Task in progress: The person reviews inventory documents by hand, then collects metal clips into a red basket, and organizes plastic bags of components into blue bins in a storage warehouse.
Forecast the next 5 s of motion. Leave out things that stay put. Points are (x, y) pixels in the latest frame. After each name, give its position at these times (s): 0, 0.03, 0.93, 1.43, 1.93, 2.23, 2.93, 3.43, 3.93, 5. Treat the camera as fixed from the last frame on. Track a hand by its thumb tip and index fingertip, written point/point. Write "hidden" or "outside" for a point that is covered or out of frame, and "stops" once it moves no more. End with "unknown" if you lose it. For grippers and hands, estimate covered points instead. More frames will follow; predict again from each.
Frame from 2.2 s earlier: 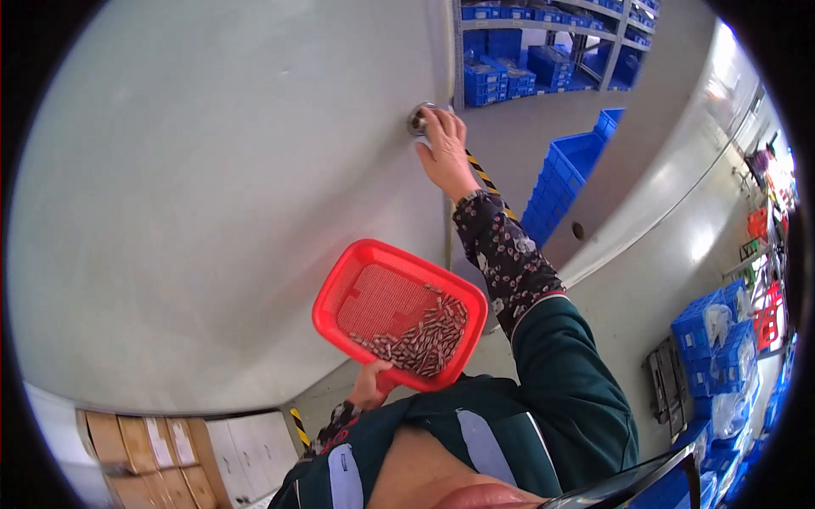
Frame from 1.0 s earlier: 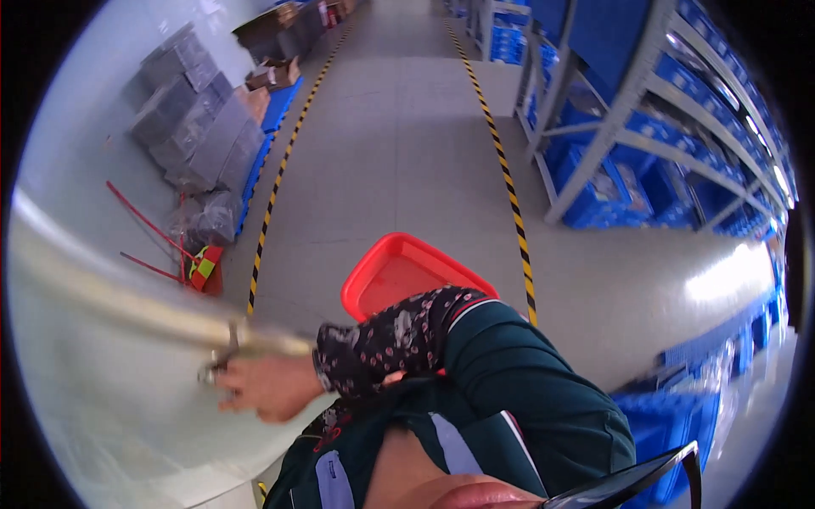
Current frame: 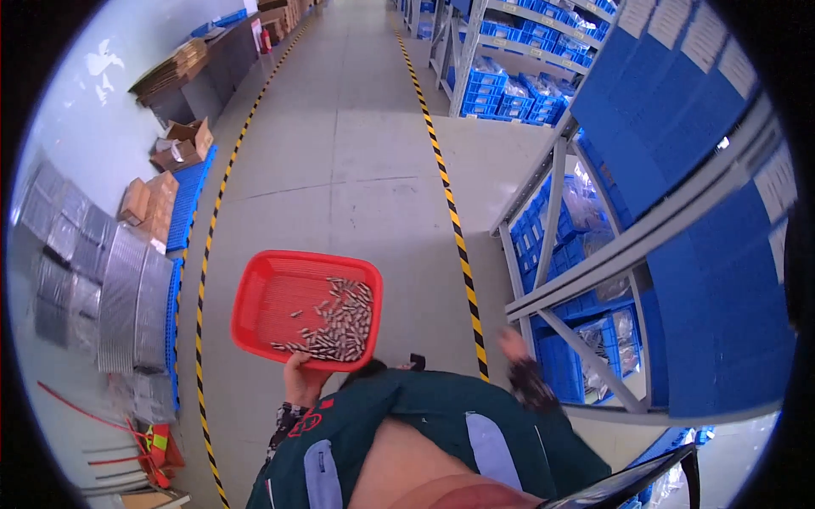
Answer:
red plastic basket: (307, 309) (306, 297) (330, 112) (341, 63) (352, 37) (358, 33) (422, 19) (447, 18) (432, 22) (373, 18)
pile of metal pins: (339, 326) (337, 315) (349, 123) (352, 71) (362, 43) (366, 39) (425, 24) (450, 23) (439, 26) (382, 20)
left hand: (306, 357)/(315, 338) (304, 343)/(313, 324) (318, 131)/(327, 137) (335, 70)/(342, 73) (347, 41)/(350, 44) (353, 37)/(354, 39) (413, 19)/(417, 23) (437, 18)/(441, 22) (425, 22)/(428, 25) (376, 20)/(376, 22)
right hand: (498, 343)/(500, 339) (481, 320)/(482, 313) (475, 203)/(477, 206) (431, 149)/(434, 152) (431, 96)/(433, 98) (406, 57)/(407, 58) (448, 41)/(449, 43) (466, 67)/(466, 71) (477, 72)/(478, 75) (416, 39)/(417, 42)

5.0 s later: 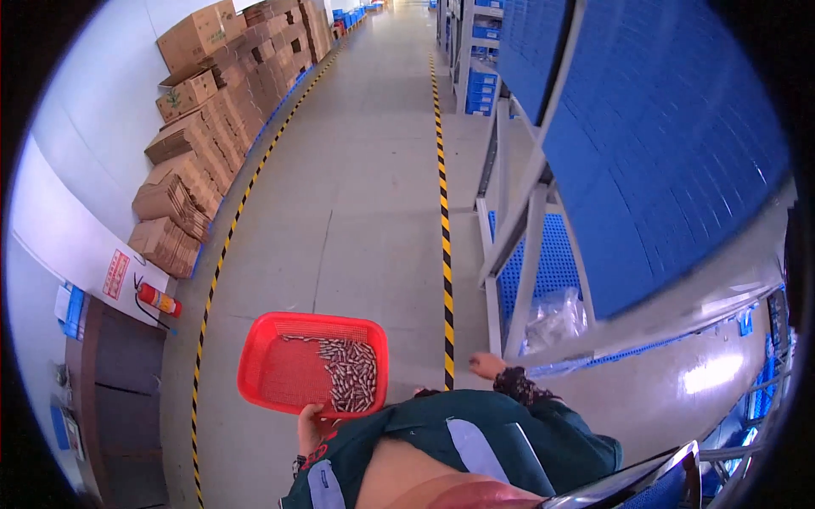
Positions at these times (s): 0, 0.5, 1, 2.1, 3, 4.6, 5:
red plastic basket: (313, 364) (309, 225) (370, 133) (532, 93) (626, 121) (704, 168) (709, 173)
pile of metal pins: (350, 373) (335, 239) (388, 146) (537, 105) (628, 131) (705, 175) (710, 180)
left hand: (319, 411)/(324, 403) (303, 257)/(305, 259) (357, 152)/(362, 156) (519, 92)/(521, 99) (615, 118)/(615, 119) (699, 164)/(699, 165) (706, 169)/(705, 172)
right hand: (467, 369)/(468, 364) (467, 297)/(470, 297) (476, 241)/(478, 244) (575, 179)/(575, 182) (628, 219)/(628, 225) (679, 243)/(677, 245) (723, 218)/(723, 220)

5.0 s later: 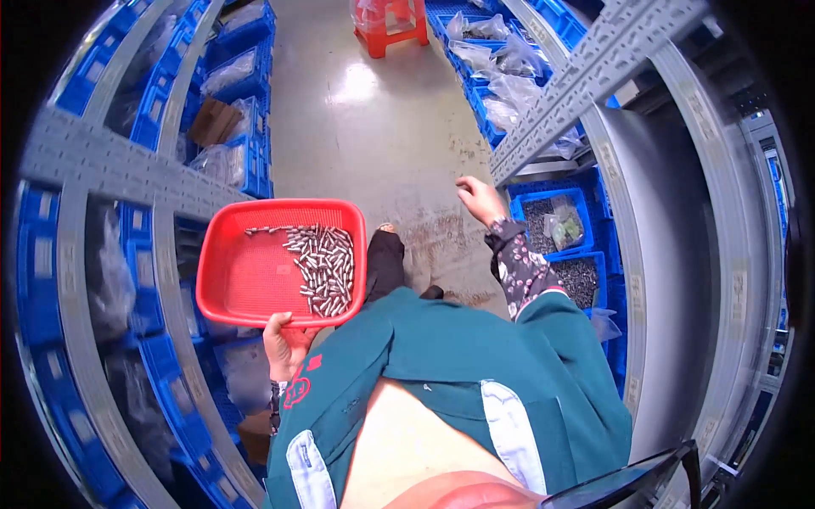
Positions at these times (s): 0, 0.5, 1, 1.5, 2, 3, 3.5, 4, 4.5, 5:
red plastic basket: (283, 262) (289, 86) (274, 46) outside (312, 5) outside outside outside outside outside
pile of metal pins: (325, 267) (324, 94) (302, 48) outside (329, 11) outside outside outside outside outside
left hand: (289, 317)/(296, 304) (282, 121)/(286, 121) (271, 64)/(279, 66) (286, 4)/(289, 6) (301, 12)/(311, 17) outside outside outside outside outside
right hand: (460, 191)/(460, 182) (437, 193)/(442, 197) (432, 114)/(434, 119) (439, 37)/(441, 44) (449, 16)/(450, 21) outside unknown

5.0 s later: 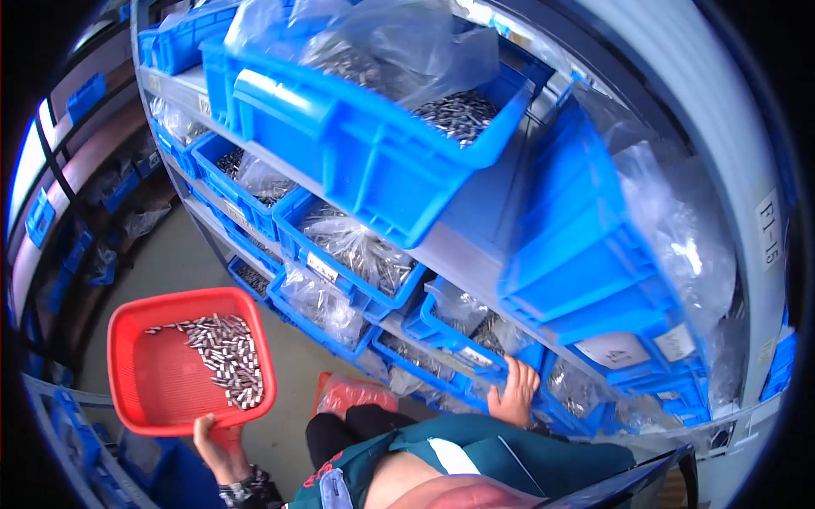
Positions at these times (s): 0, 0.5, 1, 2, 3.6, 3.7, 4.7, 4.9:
red plastic basket: (191, 360) (210, 337) (205, 327) (216, 337) (231, 316) (227, 316) (224, 268) (243, 285)
pile of metal pins: (229, 356) (258, 347) (255, 346) (267, 353) (282, 341) (278, 340) (312, 303) (347, 376)
clear plastic bag of parts: (681, 242) (681, 242) (582, 263) (586, 255) (552, 208) (552, 202) (663, 224) (663, 224)
left hand: (208, 416)/(210, 407) (203, 411)/(209, 387) (190, 399)/(195, 373) (203, 407)/(215, 390) (203, 393)/(216, 374) (204, 397)/(218, 379) (163, 427)/(164, 351) (221, 466)/(208, 365)
right hand: (494, 387)/(510, 356) (585, 442)/(579, 424) (609, 271)/(608, 239) (644, 226)/(649, 199) (585, 218)/(571, 209) (597, 224)/(585, 217) (647, 383)/(666, 349) (346, 316)/(348, 217)

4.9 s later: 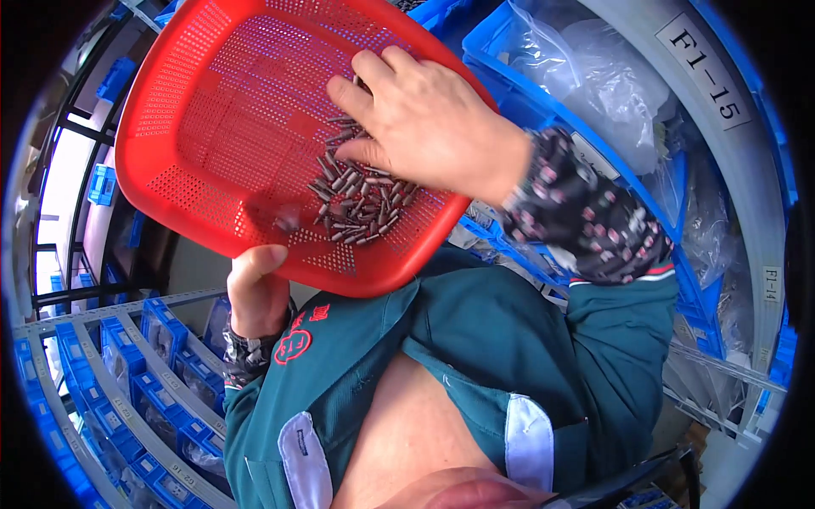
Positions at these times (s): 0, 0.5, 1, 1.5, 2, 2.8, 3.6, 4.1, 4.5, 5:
red plastic basket: (293, 140) (303, 172) (301, 165) (314, 157) (322, 154) hidden (293, 217) (357, 236) (370, 244) (341, 210)
pile of metal pins: (362, 193) (334, 242) (309, 237) (342, 231) (359, 221) hidden (357, 259) (397, 265) (423, 269) (401, 193)
handful of metal pins: hidden hidden hidden (339, 186) (481, 171) hidden hidden hidden hidden hidden
clear plastic bag of parts: (605, 89) (605, 89) (605, 89) (605, 89) (605, 89) (585, 88) (621, 107) stops
left hand: (270, 254)/(271, 195) (281, 270)/(289, 225) (269, 251)/(277, 212) (282, 237)/(289, 198) (291, 233)/(300, 198) unknown
right hand: (351, 146)/(345, 90) (352, 267)/(343, 211) (333, 243)/(318, 239) (308, 157)/(300, 161) (481, 119)/(432, 124) (646, 78)/(633, 71) (370, 198)/(377, 179) (416, 280)/(403, 263) (404, 297)/(399, 299) (357, 240)/(356, 246)

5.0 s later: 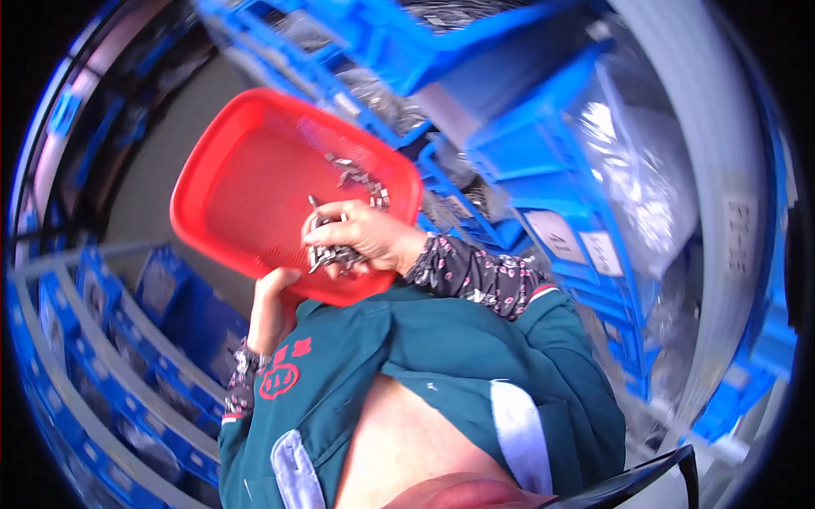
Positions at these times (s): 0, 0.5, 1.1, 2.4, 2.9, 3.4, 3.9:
red plastic basket: (295, 195) (290, 184) (290, 196) (121, 249) (92, 243) (65, 257) (45, 240)
pile of metal pins: (364, 185) (352, 189) (355, 199) (181, 178) (198, 153) (205, 156) (336, 161)
handful of metal pins: (331, 248) (640, 313) hidden hidden hidden hidden hidden
left hand: (291, 271)/(305, 251) (264, 244)/(280, 229) (268, 253)/(277, 236) (232, 217)/(189, 201) (200, 202)/(163, 194) (186, 199)/(140, 179) (134, 230)/(89, 239)
right hand: (312, 236)/(309, 241) (672, 293)/(657, 288) (653, 178)/(636, 155) (250, 105)/(227, 106) (204, 114)/(187, 115) (209, 123)/(189, 131) (339, 124)/(312, 136)

